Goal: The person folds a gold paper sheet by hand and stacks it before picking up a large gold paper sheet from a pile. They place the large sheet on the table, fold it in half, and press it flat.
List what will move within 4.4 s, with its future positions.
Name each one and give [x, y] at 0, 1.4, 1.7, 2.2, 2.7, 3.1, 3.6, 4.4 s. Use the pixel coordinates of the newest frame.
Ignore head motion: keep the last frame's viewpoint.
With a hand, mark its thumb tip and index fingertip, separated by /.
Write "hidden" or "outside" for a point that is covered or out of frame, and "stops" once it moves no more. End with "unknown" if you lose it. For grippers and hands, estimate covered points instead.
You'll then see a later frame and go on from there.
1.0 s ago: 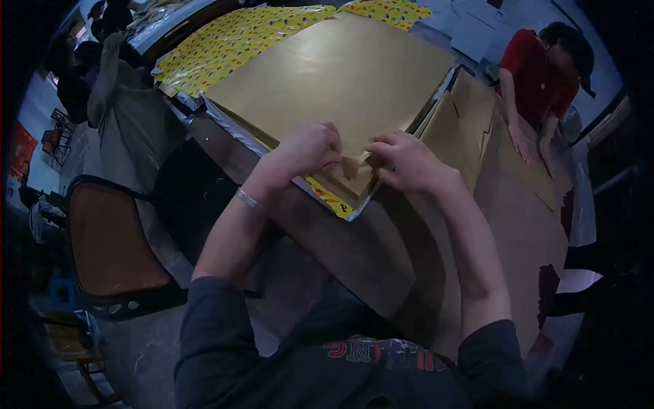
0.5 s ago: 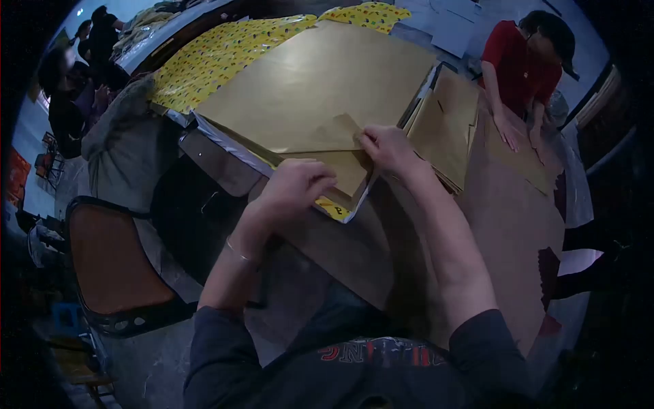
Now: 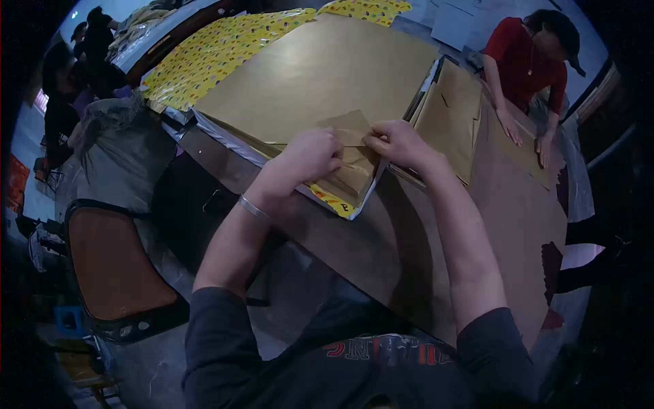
large gold paper sheet: [322, 82] [339, 83] [340, 82] [342, 82] [344, 83] [343, 76] [374, 16] [606, 177]
left hand: [339, 164]/[334, 159] [344, 180]/[342, 165] [342, 170]/[338, 163] [343, 165]/[336, 161] [323, 162]/[315, 131] [333, 164]/[332, 139] [223, 64]/[226, 54] unknown
right hand: [368, 138]/[375, 137] [367, 146]/[372, 136] [367, 147]/[372, 138] [380, 163]/[376, 146] [367, 169]/[363, 157] [357, 147]/[355, 137] outside unknown

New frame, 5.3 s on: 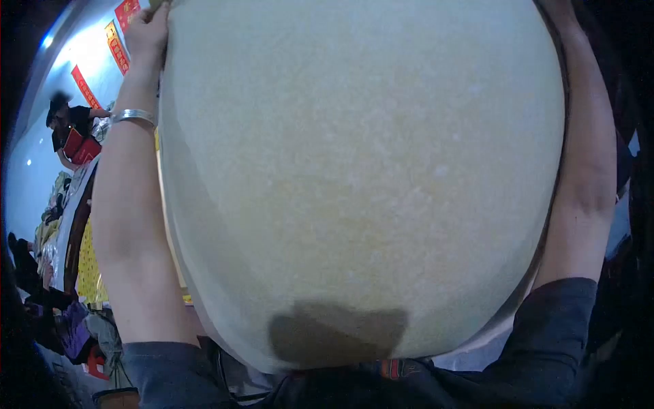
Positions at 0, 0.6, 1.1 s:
large gold paper sheet: [358, 169] [370, 209] [368, 214]
left hand: [169, 1]/[160, 5] [291, 125]/[285, 126] [304, 141]/[298, 146]
right hand: outside [451, 112]/[456, 116] [439, 134]/[443, 136]

